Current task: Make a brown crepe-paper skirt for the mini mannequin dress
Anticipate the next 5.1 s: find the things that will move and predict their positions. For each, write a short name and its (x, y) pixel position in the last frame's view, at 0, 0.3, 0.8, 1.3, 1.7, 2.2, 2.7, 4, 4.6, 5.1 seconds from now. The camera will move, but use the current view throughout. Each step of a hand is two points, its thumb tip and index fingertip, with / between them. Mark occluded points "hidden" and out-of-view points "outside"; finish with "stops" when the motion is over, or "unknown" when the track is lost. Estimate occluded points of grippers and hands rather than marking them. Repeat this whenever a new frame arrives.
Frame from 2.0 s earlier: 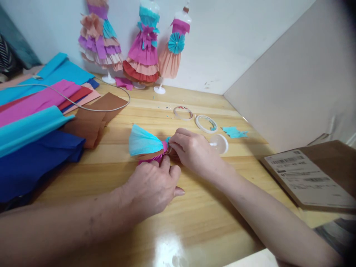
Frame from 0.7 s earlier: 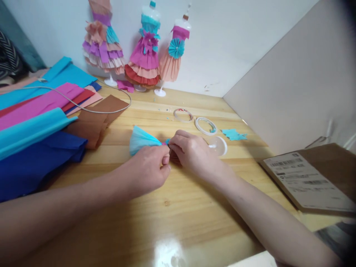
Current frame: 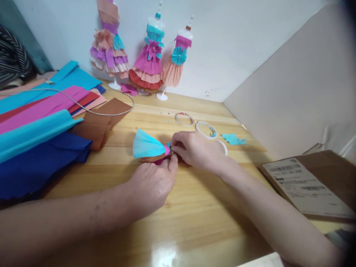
left hand: (166, 179)/(174, 155) (166, 177)/(175, 154) (163, 169)/(174, 152) (162, 171)/(174, 152) (162, 172)/(175, 151) (162, 170)/(175, 152) (160, 171)/(174, 152) (159, 173)/(174, 152) (157, 174)/(174, 152) (166, 170)/(175, 151)
right hand: (177, 147)/(174, 150) (176, 149)/(171, 147) (173, 151)/(174, 146) (172, 153)/(173, 142) (170, 153)/(173, 141) (170, 150)/(173, 140) (169, 148)/(173, 138) (179, 141)/(173, 149) (193, 134)/(182, 136) (200, 150)/(193, 152)

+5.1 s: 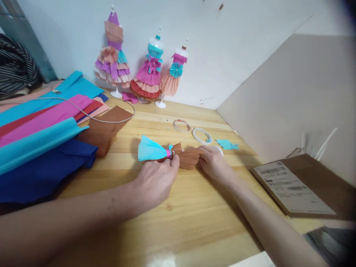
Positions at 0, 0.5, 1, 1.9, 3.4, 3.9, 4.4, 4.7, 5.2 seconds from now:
mini mannequin in turquoise, pink and brown paper dress: (171, 154) (168, 144) (168, 143) (178, 115) (164, 122) (175, 116) (188, 102) (183, 103) (186, 104)
left hand: (167, 174)/(175, 156) (162, 149)/(166, 144) (158, 143)/(162, 141) (154, 122)/(153, 132) (156, 119)/(156, 125) unknown
right hand: (198, 155)/(191, 157) (195, 156)/(195, 158) (190, 161)/(191, 165) (185, 150)/(190, 150) (166, 150)/(167, 145) (171, 148)/(173, 146) (183, 143)/(175, 145) (181, 142)/(175, 145) (176, 141)/(177, 142)

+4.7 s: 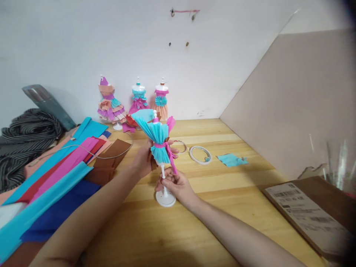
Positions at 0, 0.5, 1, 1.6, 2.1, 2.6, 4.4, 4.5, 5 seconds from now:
mini mannequin in turquoise, pink and brown paper dress: (160, 145) (162, 146) (165, 145) (165, 147) (159, 153) (161, 141) (160, 193) stops
left hand: (156, 134)/(173, 144) (151, 129)/(171, 140) (160, 144)/(164, 149) (168, 151)/(169, 144) (153, 161)/(164, 138) (120, 109)/(115, 130) unknown
right hand: (162, 180)/(163, 178) (162, 176)/(166, 174) (163, 175)/(166, 172) (163, 177)/(160, 176) (161, 181)/(159, 187) (173, 167)/(171, 173) (201, 171)/(197, 169) (200, 171)/(197, 170) (161, 195)/(159, 202)

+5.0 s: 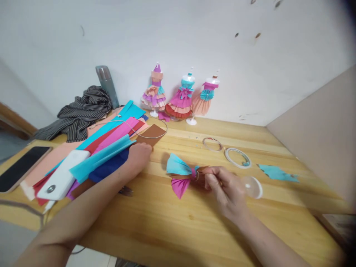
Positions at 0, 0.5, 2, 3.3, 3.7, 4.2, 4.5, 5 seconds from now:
mini mannequin in turquoise, pink and brown paper dress: (196, 174) (196, 174) (196, 174) (197, 175) (190, 162) (187, 165) stops
brown crepe-paper strip: (142, 145) (191, 175) (205, 219) (154, 222) (173, 231) (181, 222) (183, 223) (177, 223)
left hand: (147, 149)/(148, 152) (201, 216)/(190, 205) (171, 207)/(175, 209) (157, 191)/(157, 199) (170, 203)/(167, 209) (166, 187)/(173, 181) (175, 231)/(169, 216) (172, 200)/(170, 203)
right hand: (207, 174)/(202, 179) (187, 185)/(186, 181) (225, 213)/(221, 183) (237, 180)/(231, 181) (217, 169)/(217, 174) (213, 192)/(207, 192) (191, 213)/(190, 219) (192, 200)/(194, 207)

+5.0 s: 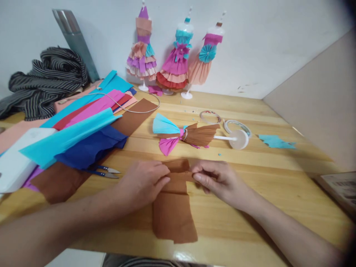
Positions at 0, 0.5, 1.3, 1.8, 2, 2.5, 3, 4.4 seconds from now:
brown crepe-paper strip: (174, 202) (173, 202) (169, 197) (163, 189) (173, 174) (174, 171) (167, 174) (157, 186)
left hand: (167, 177)/(165, 181) (166, 171)/(170, 164) (173, 179)/(162, 180) (162, 160)/(164, 166) (154, 161)/(165, 165) (143, 160)/(158, 154) (145, 144)/(160, 139) (152, 158)/(147, 161)
right hand: (191, 174)/(194, 182) (191, 173)/(187, 169) (197, 163)/(200, 172) (209, 167)/(202, 163) (207, 179)/(197, 174) (221, 166)/(212, 162) (200, 196)/(190, 200) (191, 201)/(192, 206)

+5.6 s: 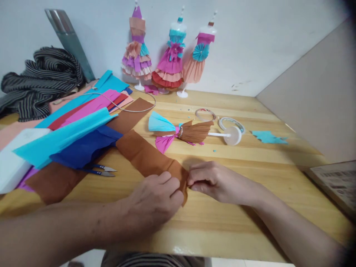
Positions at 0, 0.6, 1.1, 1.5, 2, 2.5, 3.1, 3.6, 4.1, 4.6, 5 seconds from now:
mini mannequin in turquoise, pink and brown paper dress: (180, 132) (180, 132) (180, 132) (180, 132) (180, 132) (180, 132) (180, 132) (180, 132) (180, 132) (179, 124) (180, 118)
brown crepe-paper strip: (151, 162) (153, 158) (155, 159) (157, 159) (160, 158) (160, 158) (160, 159) (160, 166) (165, 186) (168, 185) (168, 173)
left hand: (175, 202)/(171, 204) (178, 199)/(170, 196) (172, 192)/(168, 200) (179, 189)/(171, 196) (175, 184)/(165, 192) (175, 184)/(169, 188) (175, 188)/(169, 188) (137, 139)/(129, 140) (132, 146)/(129, 152) (137, 145)/(135, 149) (150, 127)/(147, 128)
right hand: (191, 183)/(192, 192) (199, 187)/(198, 195) (203, 189)/(201, 197) (203, 189)/(205, 196) (203, 190)/(207, 192) (203, 190)/(200, 190) (202, 190)/(201, 191) (203, 188)/(201, 196) (217, 140)/(209, 138) (213, 128)/(212, 135) (218, 123)/(213, 116)

